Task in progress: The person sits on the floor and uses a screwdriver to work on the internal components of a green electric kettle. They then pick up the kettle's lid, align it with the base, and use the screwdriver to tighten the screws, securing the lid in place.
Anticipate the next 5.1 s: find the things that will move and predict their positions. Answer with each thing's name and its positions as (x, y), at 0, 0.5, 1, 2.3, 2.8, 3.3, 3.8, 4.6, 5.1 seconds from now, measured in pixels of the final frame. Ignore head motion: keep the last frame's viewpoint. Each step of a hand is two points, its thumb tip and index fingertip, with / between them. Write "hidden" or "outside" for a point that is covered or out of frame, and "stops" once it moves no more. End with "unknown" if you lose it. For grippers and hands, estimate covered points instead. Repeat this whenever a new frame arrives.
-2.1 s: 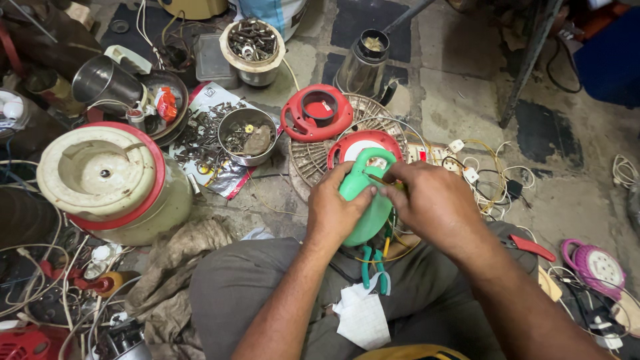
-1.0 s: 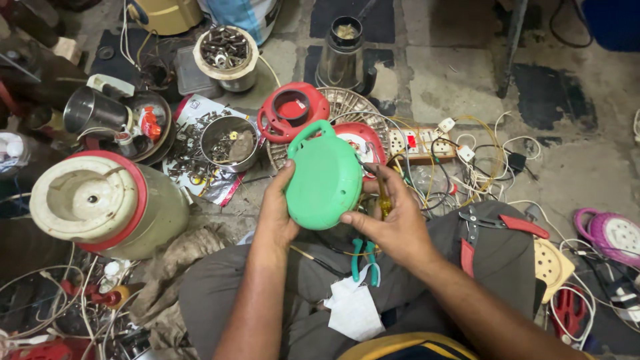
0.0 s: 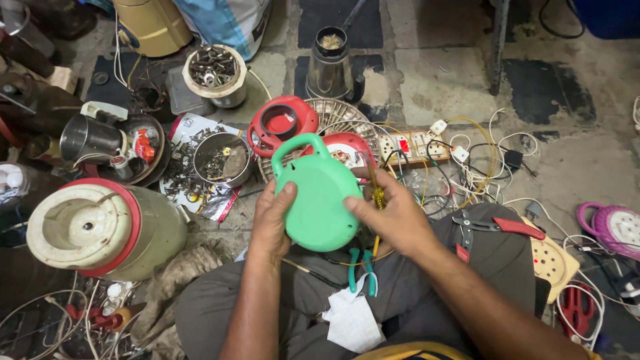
green round plastic casing with handle: (318, 198) (329, 180) (330, 166) (325, 178) (325, 181) (325, 173) (318, 168) (310, 157) (305, 154)
yellow screwdriver: (378, 194) (384, 209) (374, 207) (337, 200) (346, 188) (347, 189) (335, 193) (369, 147) (370, 160)
left hand: (291, 185)/(297, 170) (313, 196)/(313, 175) (335, 203)/(311, 170) (296, 173)/(326, 162) (287, 170)/(322, 164) (324, 197)/(305, 155) (329, 199)/(299, 162) (282, 177)/(285, 149) (269, 172)/(289, 160)
right hand: (353, 196)/(352, 177) (365, 180)/(362, 174) (366, 173)/(357, 175) (326, 236)/(333, 128) (332, 222)/(334, 133) (338, 217)/(332, 126) (329, 210)/(324, 129) (345, 153)/(352, 158) (343, 176)/(336, 149)

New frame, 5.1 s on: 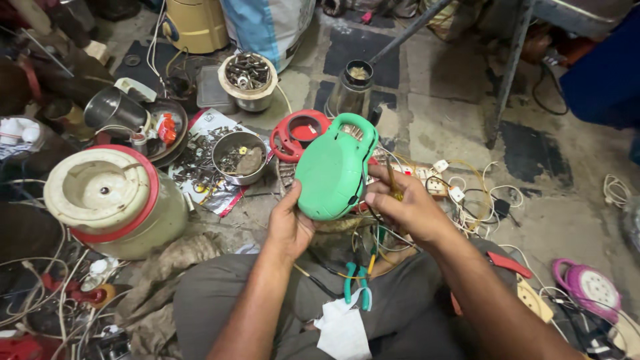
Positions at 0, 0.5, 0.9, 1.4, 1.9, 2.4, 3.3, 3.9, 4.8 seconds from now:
green round plastic casing with handle: (333, 172) (337, 179) (333, 177) (334, 183) (350, 185) (305, 200) (301, 197) (327, 196) (334, 186)
yellow screwdriver: (394, 186) (390, 191) hidden hidden hidden hidden hidden (394, 163) (400, 144)
left hand: (295, 183)/(313, 176) (297, 189)/(324, 181) (295, 191)/(320, 182) (293, 193)/(312, 183) (312, 196)/(316, 178) (268, 190)/(298, 178) (246, 190)/(275, 179) (301, 185)/(300, 175) (320, 189)/(315, 174)
right hand: (369, 196)/(363, 172) (360, 199)/(371, 157) (361, 214)/(365, 199) (360, 237)/(365, 225) (378, 204)/(373, 186) (316, 242)/(332, 195) (334, 186)/(335, 163) (371, 161)/(362, 160) (393, 153)/(398, 138)

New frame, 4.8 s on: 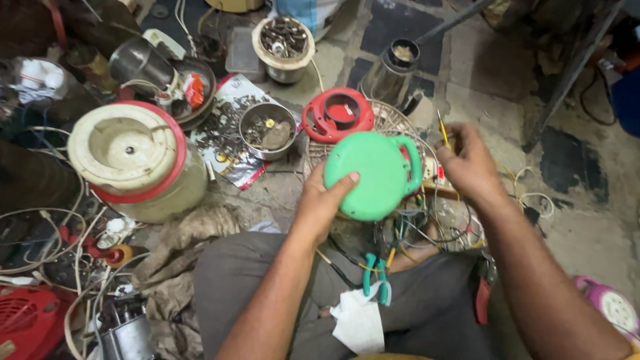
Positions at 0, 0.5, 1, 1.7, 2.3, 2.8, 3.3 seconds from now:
green round plastic casing with handle: (368, 175) (371, 166) (383, 205) (372, 191) (375, 190) (358, 177) (337, 179)
yellow screwdriver: (444, 137) (440, 202) (435, 213) (426, 217) (412, 229) (398, 213) (381, 196)
left hand: (354, 176)/(347, 159) (347, 168)/(348, 151) (351, 183)/(356, 179) (331, 175)/(341, 162) (349, 179)/(343, 155) (302, 174)/(318, 164) (285, 178)/(301, 167)
right hand: (435, 146)/(442, 130) (439, 173)/(432, 177) (427, 181)/(417, 190) (403, 229)/(409, 181) (399, 209)/(395, 196) (371, 196)/(387, 173) (353, 191)/(360, 171)

